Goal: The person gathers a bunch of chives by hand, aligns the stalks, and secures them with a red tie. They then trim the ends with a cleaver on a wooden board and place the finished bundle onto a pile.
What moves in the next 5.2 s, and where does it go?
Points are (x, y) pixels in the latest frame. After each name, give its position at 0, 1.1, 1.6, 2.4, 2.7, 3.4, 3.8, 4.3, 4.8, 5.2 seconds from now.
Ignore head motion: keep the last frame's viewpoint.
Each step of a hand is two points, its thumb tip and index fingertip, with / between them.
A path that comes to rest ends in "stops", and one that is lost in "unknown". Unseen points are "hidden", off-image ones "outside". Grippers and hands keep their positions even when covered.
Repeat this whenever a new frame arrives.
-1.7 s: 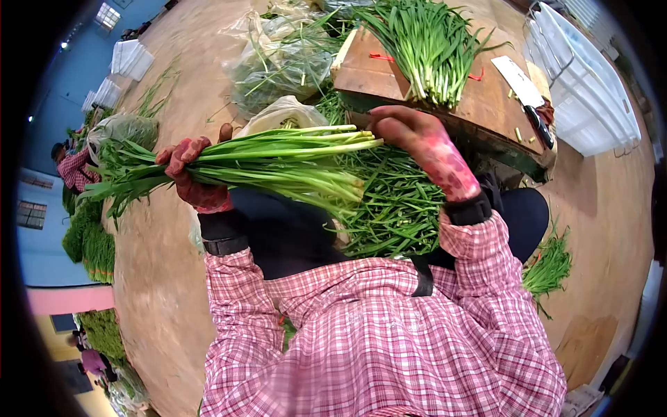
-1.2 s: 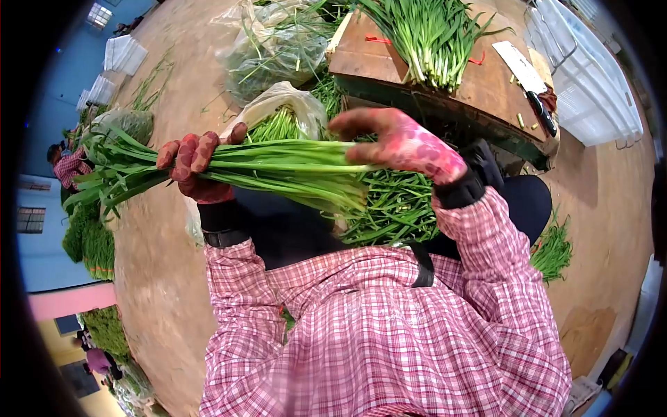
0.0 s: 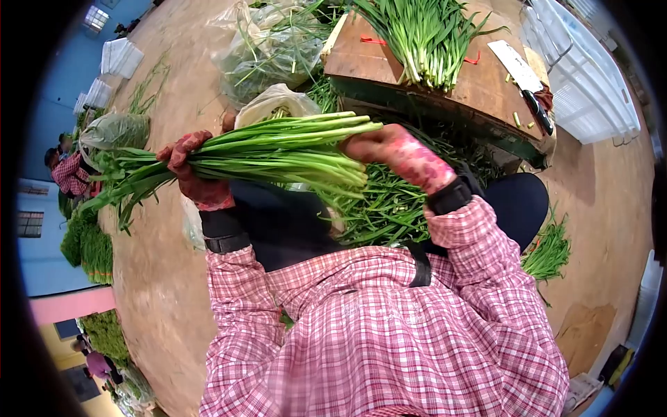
bunch of green chives: (245, 153) (242, 144) (237, 130) (220, 132) (226, 126) (240, 124) (248, 125) (257, 126) (251, 125) (238, 124)
left hand: (171, 169)/(161, 160) (186, 142)/(185, 126) (186, 127)/(186, 115) (179, 120)/(181, 108) (193, 108)/(203, 106) (205, 111)/(215, 113) (213, 113)/(227, 117) (217, 114)/(236, 112) (215, 115)/(220, 118) (205, 113)/(212, 117)
right hand: (352, 152)/(345, 147) (336, 114)/(337, 120) (372, 127)/(373, 124) (442, 145)/(445, 144) (348, 116)/(358, 111) (319, 122)/(324, 128) (345, 143)/(346, 141) (363, 123)/(365, 105) (405, 119)/(390, 102) (361, 100)/(362, 98)

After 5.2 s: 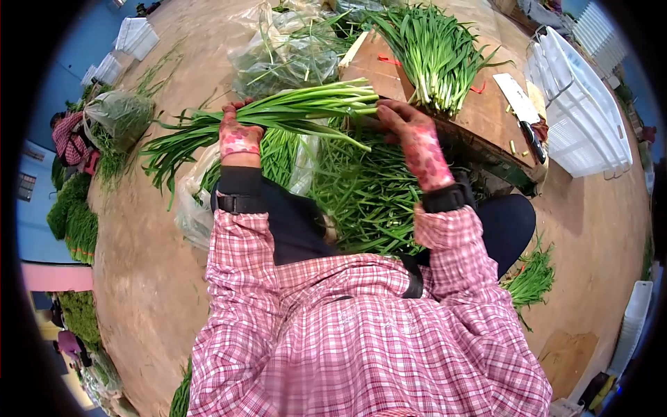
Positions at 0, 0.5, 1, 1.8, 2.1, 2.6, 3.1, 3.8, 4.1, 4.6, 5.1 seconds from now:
bunch of green chives: (261, 115) (265, 106) (240, 109) (208, 126) (233, 108) (245, 113) (221, 109) (243, 112) (242, 115) (223, 114) (273, 96)
left hand: (226, 100)/(232, 105) (223, 94)/(231, 87) (188, 109)/(195, 98) (165, 126)/(170, 115) (194, 105)/(199, 93) (206, 107)/(209, 95) (172, 114)/(178, 105) (193, 110)/(196, 95) (195, 110)/(198, 95) (165, 113)/(170, 101) (261, 70)/(273, 79)
right hand: (381, 111)/(379, 110) (380, 107)/(379, 110) (430, 119)/(427, 119) (492, 139)/(500, 142) (352, 118)/(358, 112) (356, 118)/(353, 115) (388, 130)/(395, 116) (364, 119)/(364, 116) (364, 125)/(363, 122) (342, 127)/(367, 49) (326, 185)/(346, 137)

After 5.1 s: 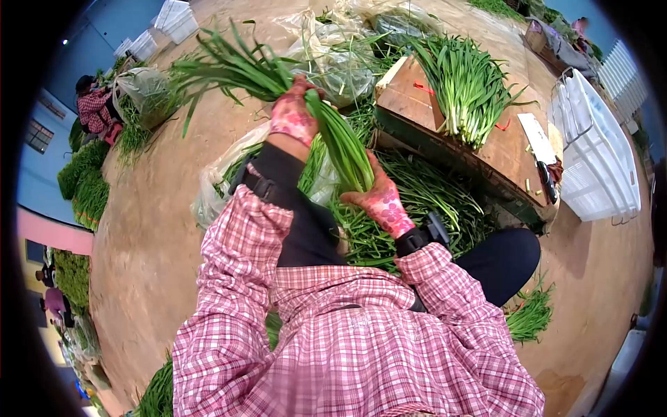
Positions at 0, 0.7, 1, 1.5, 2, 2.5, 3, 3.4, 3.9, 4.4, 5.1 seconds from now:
bunch of green chives: (307, 101) (399, 119) (397, 125) (389, 137) (389, 134) (391, 136) (392, 139) (393, 141) (393, 145) (371, 128) (360, 124)
left hand: (300, 74)/(310, 85) (363, 134)/(385, 145) (393, 167)/(385, 161) (390, 162)/(421, 164) (383, 151)/(413, 161) (399, 162)/(424, 165) (394, 169)/(414, 166) (394, 167)/(413, 170) (404, 173)/(416, 176) (378, 149)/(402, 139) (398, 156)/(402, 146)
right hand: (344, 196)/(370, 153) (407, 177)/(388, 179) (404, 175)/(391, 183) (410, 185)/(396, 189) (407, 185)/(415, 166) (416, 184)/(416, 170) (424, 187)/(428, 179) (430, 189)/(433, 180) (426, 190)/(428, 185) (464, 209)/(467, 209) (405, 186)/(413, 187)

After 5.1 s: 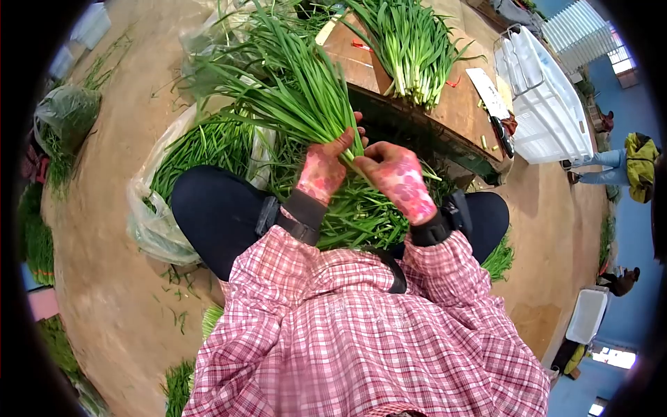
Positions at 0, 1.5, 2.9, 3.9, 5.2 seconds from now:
bunch of green chives: (302, 96) (315, 102) (311, 100) (315, 102) (344, 98)
left hand: (351, 127)/(354, 115) (359, 136)/(360, 123) (356, 141)/(352, 124) (357, 137)/(356, 135) (374, 132)/(380, 121)
right hand: (363, 160)/(371, 159) (379, 154)/(384, 141) (380, 124)/(388, 110) (344, 183)/(360, 151) (404, 121)/(407, 113)

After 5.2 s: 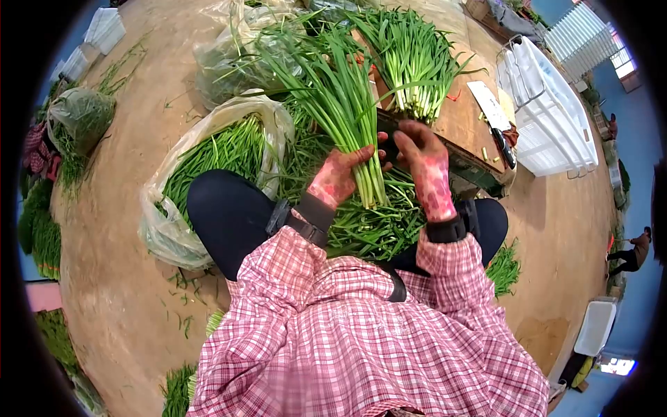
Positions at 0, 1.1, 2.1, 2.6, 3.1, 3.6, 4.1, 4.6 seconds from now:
bunch of green chives: (344, 113) (348, 123) (351, 127) (353, 125) (349, 122) (344, 122) (342, 127) (342, 121)
left hand: (371, 145)/(378, 134) (360, 151)/(375, 143) (364, 157)/(370, 139) (372, 162)/(381, 154) (372, 163)/(373, 152) (360, 145)/(371, 141) (358, 156)/(384, 140) (362, 161)/(374, 159)
right hand: (399, 134)/(403, 126) (416, 154)/(422, 131) (381, 168)/(386, 165) (388, 157)/(385, 162) (365, 125)/(376, 123) (450, 167)/(441, 162) (396, 164)/(400, 161) (381, 164)/(386, 161)

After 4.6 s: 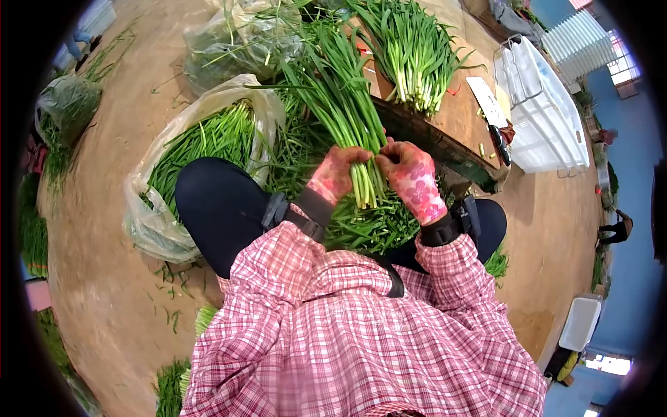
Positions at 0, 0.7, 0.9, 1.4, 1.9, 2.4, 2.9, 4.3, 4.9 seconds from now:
bunch of green chives: (344, 109) (338, 107) (344, 111) (342, 108) (340, 92) (310, 114) (302, 102) outside (337, 53)
left hand: (363, 152)/(375, 150) (368, 148)/(372, 131) (374, 143)/(378, 134) (364, 147)/(366, 141) (377, 156)/(375, 139) (331, 119)/(336, 105) (360, 115)/(344, 91) (380, 38)/(380, 29) (379, 73)/(379, 64)
right hand: (383, 156)/(387, 153) (445, 158)/(442, 160) (390, 162)/(394, 146) (577, 182)/(568, 178) (378, 77)/(381, 73) (501, 173)/(486, 170) (425, 127)/(390, 116) (382, 23)/(388, 19) (365, 125)/(367, 121)

